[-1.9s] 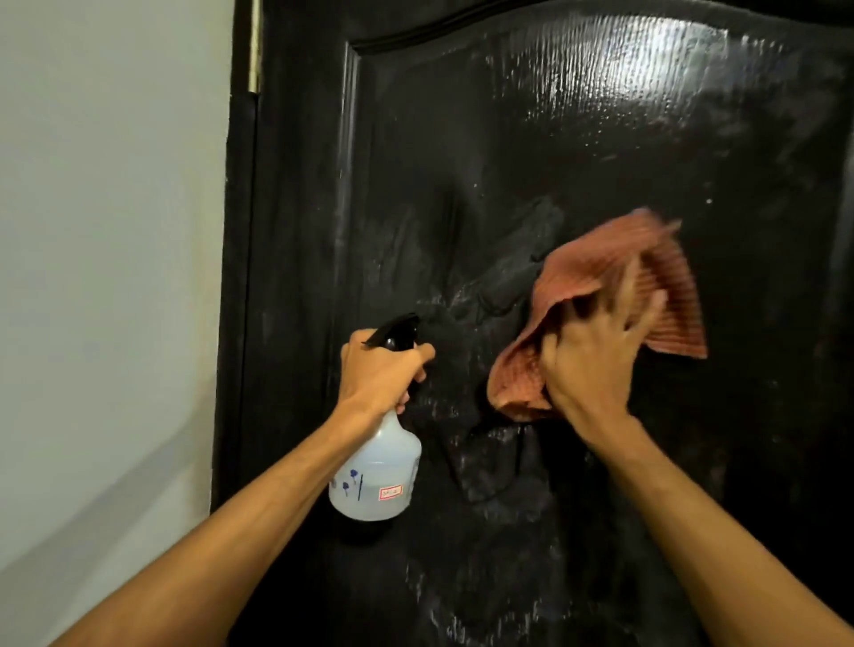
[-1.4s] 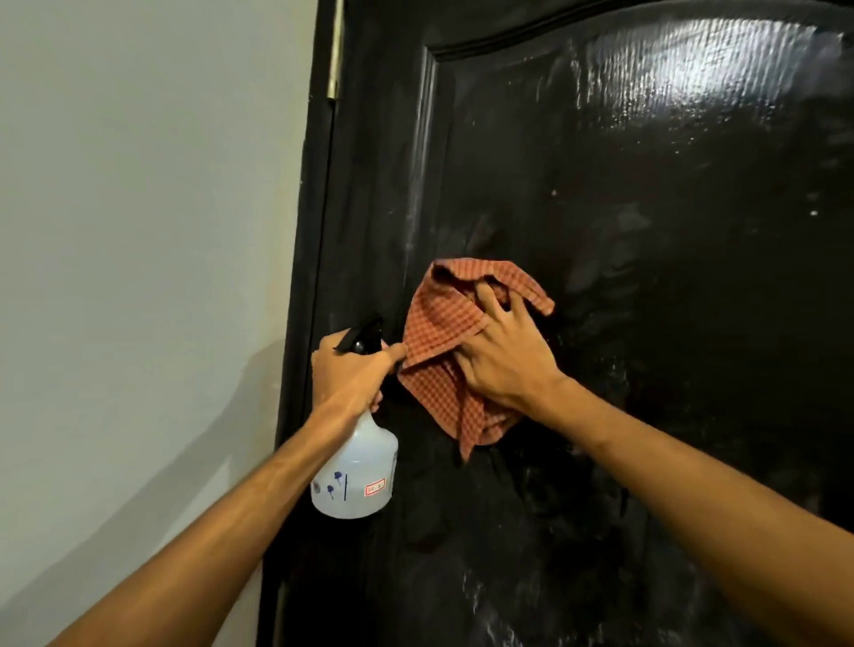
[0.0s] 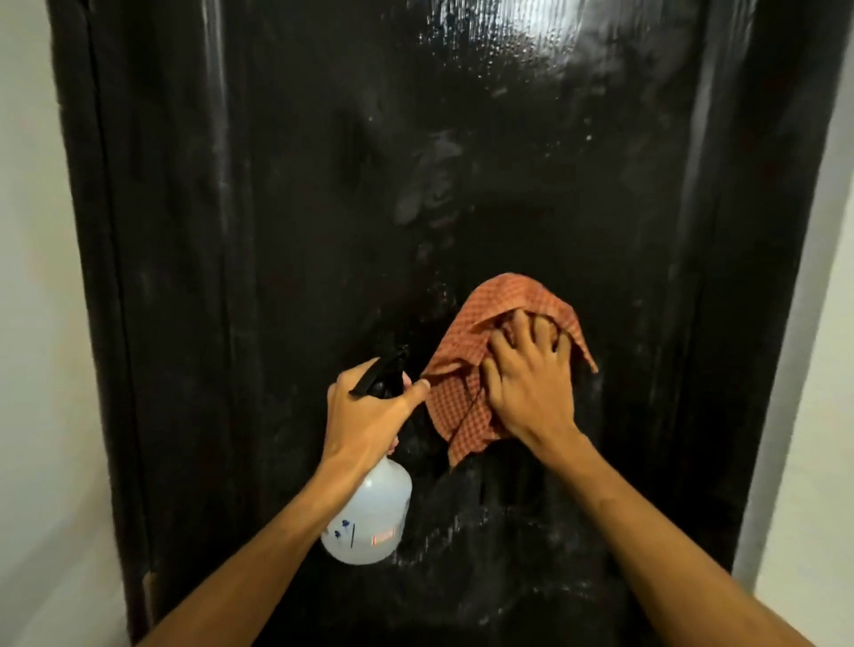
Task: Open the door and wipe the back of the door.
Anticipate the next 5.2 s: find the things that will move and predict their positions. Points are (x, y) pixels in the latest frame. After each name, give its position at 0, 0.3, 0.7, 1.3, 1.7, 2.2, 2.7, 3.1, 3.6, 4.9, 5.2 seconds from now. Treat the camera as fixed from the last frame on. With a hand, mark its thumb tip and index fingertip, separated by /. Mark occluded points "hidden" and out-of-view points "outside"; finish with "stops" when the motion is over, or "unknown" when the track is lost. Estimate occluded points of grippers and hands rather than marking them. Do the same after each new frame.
translucent spray bottle with black trigger: (375, 483) (450, 489) (489, 493) (437, 522) (334, 548) (224, 592) outside outside outside outside outside
orange checkered cloth: (499, 355) (542, 406) (592, 416) (574, 373) (474, 333) (306, 357) (340, 449) (463, 457) (566, 505) (565, 500) (485, 546)
left hand: (422, 380)/(407, 396) (497, 390)/(484, 403) (530, 397)/(519, 414) (466, 418)/(461, 436) (359, 435)/(354, 455) (242, 472)/(233, 486) (244, 521)/(231, 528) (339, 539)/(333, 547) (456, 559)/(451, 564) (474, 579)/(473, 583) (403, 582)/(402, 587)
right hand: (493, 355)/(499, 337) (527, 415)/(532, 381) (595, 428)/(591, 419) (559, 390)/(562, 396) (464, 343)/(479, 314) (307, 365)/(292, 324) (347, 457)/(337, 413) (458, 457)/(462, 427) (552, 508)/(572, 496) (520, 531)/(524, 513) (477, 570)/(475, 549)

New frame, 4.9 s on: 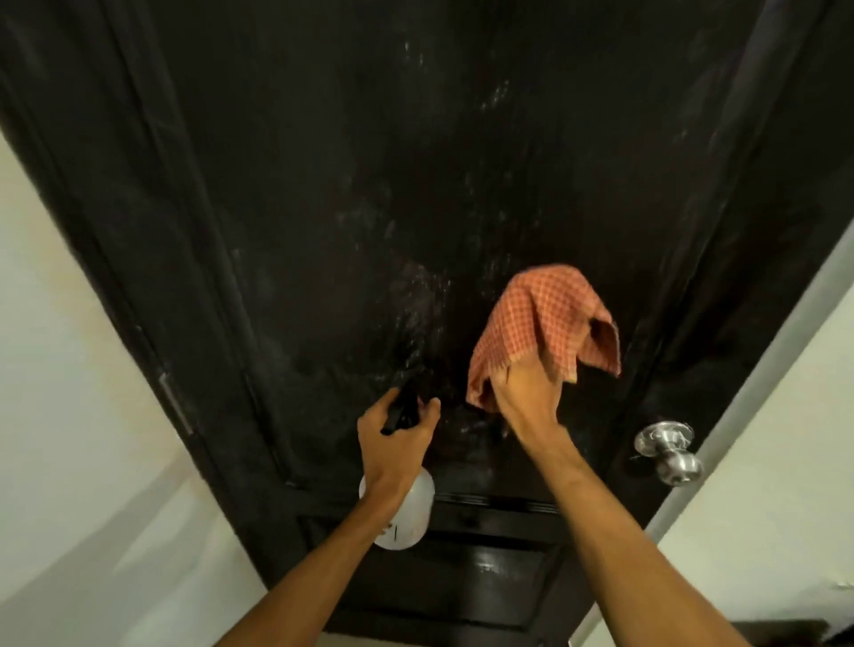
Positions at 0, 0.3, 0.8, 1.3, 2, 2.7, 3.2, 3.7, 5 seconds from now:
translucent spray bottle with black trigger: (410, 491) (347, 496) (258, 528) (224, 542) (307, 550) (378, 534) (430, 538) (457, 534) (337, 550)
orange checkered cloth: (543, 334) (454, 374) (362, 395) (299, 426) (441, 456) (492, 428) (560, 424) (559, 409) (422, 404)
left hand: (434, 400)/(430, 403) (364, 399)/(358, 402) (268, 439)/(257, 437) (222, 461)/(212, 462) (321, 465)/(313, 458) (394, 453)/(395, 445) (451, 461)/(451, 456) (479, 459)/(477, 452) (346, 466)/(336, 457)
right hand: (489, 361)/(500, 346) (443, 393)/(444, 376) (383, 419)/(346, 388) (318, 460)/(276, 413) (436, 495)/(434, 454) (468, 439)/(473, 413) (527, 427)/(553, 401) (549, 414)/(566, 394) (413, 417)/(409, 401)

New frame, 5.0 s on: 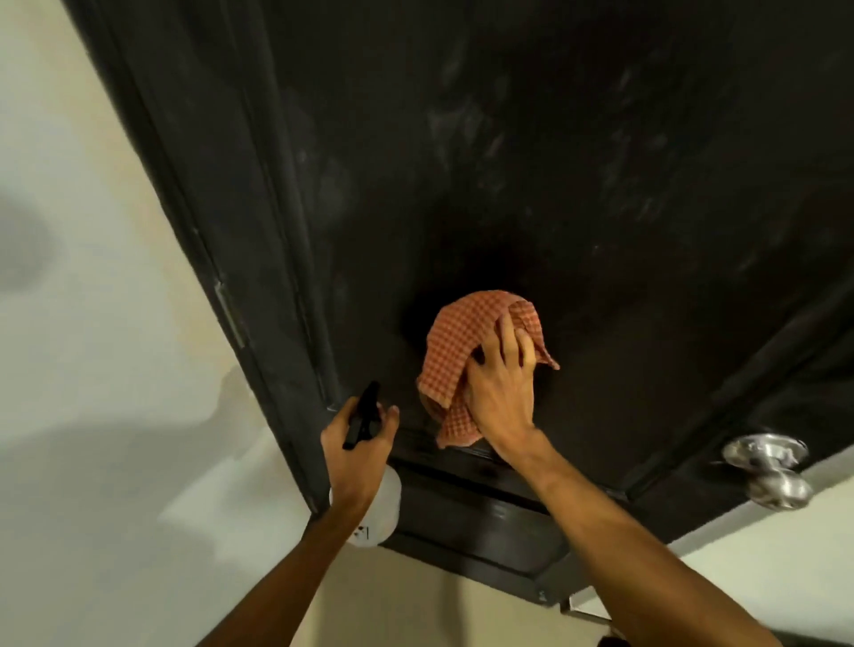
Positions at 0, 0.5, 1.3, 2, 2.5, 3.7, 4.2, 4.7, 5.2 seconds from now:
translucent spray bottle with black trigger: (376, 491) (302, 513) (338, 529) (450, 556) (411, 543) (507, 557) (497, 543) (488, 509) (384, 545)
orange checkered cloth: (480, 358) (342, 378) (440, 410) (602, 473) (497, 480) (698, 452) (647, 437) (592, 405) (477, 415)
left hand: (392, 408)/(384, 400) (309, 435)/(300, 429) (356, 446)/(347, 431) (499, 483)/(499, 479) (444, 477)/(443, 463) (540, 488)/(540, 489) (532, 478)/(534, 474) (515, 432)/(517, 432) (400, 455)/(391, 441)
right hand: (469, 369)/(467, 352) (368, 396)/(341, 353) (467, 428)/(445, 396) (587, 482)/(633, 475) (497, 470)/(521, 465) (658, 454)/(673, 437) (642, 437)/(659, 420) (577, 430)/(570, 392) (488, 434)/(450, 404)

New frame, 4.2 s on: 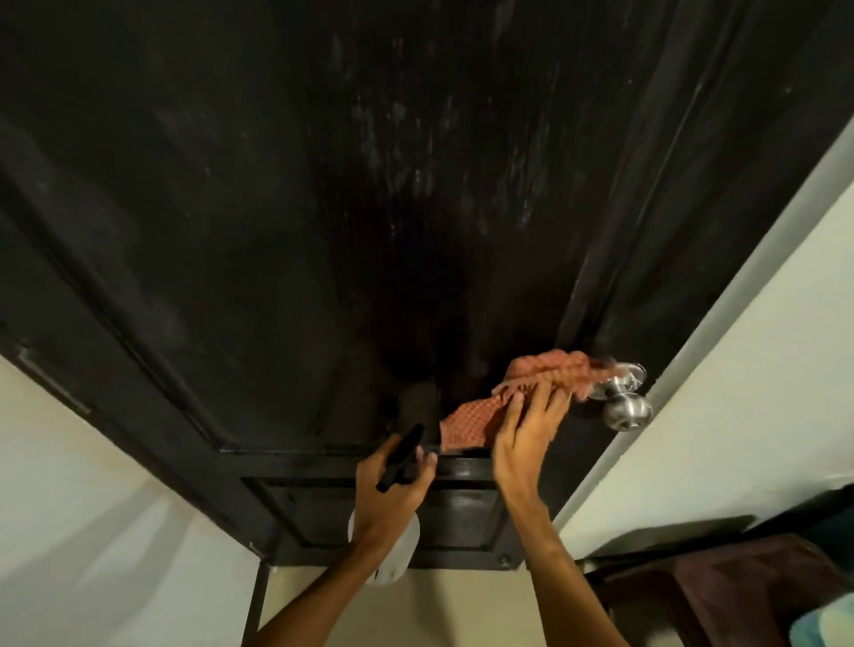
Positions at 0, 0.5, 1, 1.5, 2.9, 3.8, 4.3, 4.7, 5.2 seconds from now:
translucent spray bottle with black trigger: (400, 536) (380, 506) (285, 574) (230, 585) (140, 567) (115, 517) (82, 495) (38, 477) (20, 475)
orange checkered cloth: (527, 392) (474, 374) (374, 410) (260, 438) (118, 379) (104, 288) (70, 284) outside (20, 261)
left hand: (430, 460)/(427, 456) (400, 420)/(397, 420) (292, 473)/(276, 462) (223, 503)/(208, 495) (137, 485)/(117, 478) (107, 421)/(97, 416) (72, 387)/(40, 382) (12, 377)/outside outside
right hand: (521, 394)/(537, 373) (463, 402)/(454, 366) (388, 426)/(344, 405) (294, 457)/(243, 436) (163, 375)/(164, 358) (126, 279)/(102, 237) (112, 294)/(68, 256) outside (70, 273)/(29, 245)

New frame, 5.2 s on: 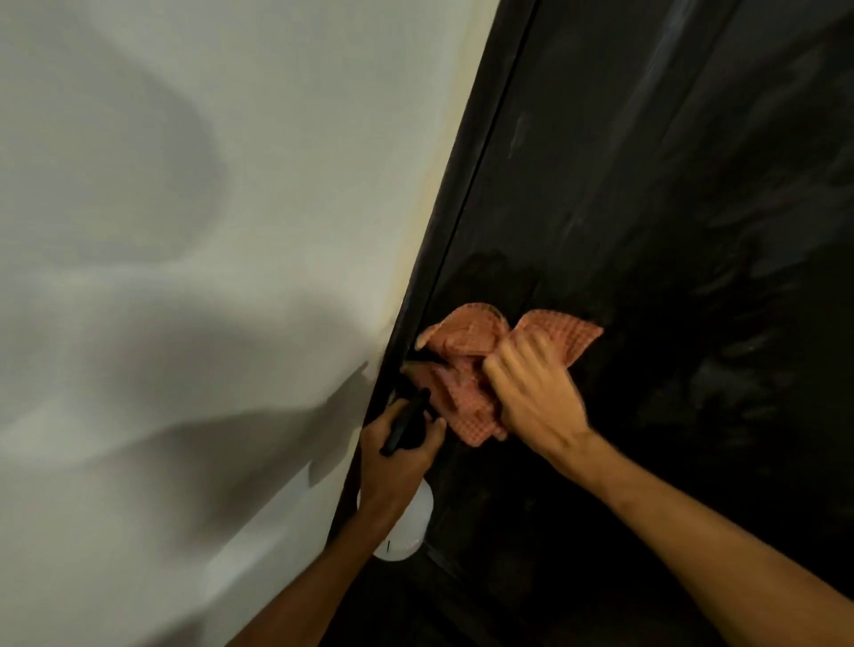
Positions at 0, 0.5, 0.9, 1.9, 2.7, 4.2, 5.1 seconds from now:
translucent spray bottle with black trigger: (407, 510) (482, 432) (542, 314) outside outside outside outside
orange checkered cloth: (491, 363) (549, 329) (634, 172) outside outside outside outside
left hand: (440, 422)/(435, 405) (532, 338)/(525, 335) (620, 198)/(612, 207) outside outside outside outside
right hand: (512, 388)/(506, 359) (559, 324)/(556, 289) (659, 148)/(666, 110) outside outside unknown

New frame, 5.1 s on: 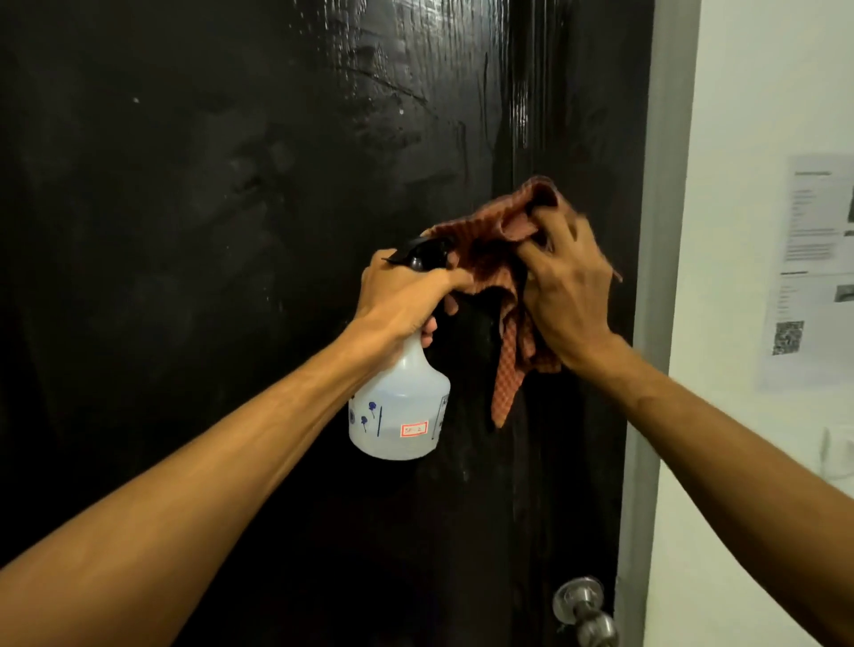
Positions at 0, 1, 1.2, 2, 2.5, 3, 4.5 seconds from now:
translucent spray bottle with black trigger: (403, 384) (371, 427) (335, 455) (185, 452) (66, 474) (101, 522) (371, 582)
orange checkered cloth: (523, 269) (484, 243) (457, 344) (357, 243) (218, 230) (367, 280) (502, 450)
left hand: (471, 279)/(454, 291) (421, 315)/(408, 325) (389, 346)/(376, 353) (223, 323)/(215, 334) (103, 333)/(98, 344) (154, 375)/(150, 379) (408, 465)/(402, 478)
right hand: (518, 247)/(518, 230) (456, 263)/(453, 223) (439, 360)/(438, 337) (324, 263)/(338, 216) (197, 260)/(199, 221) (336, 316)/(356, 267) (483, 459)/(513, 435)

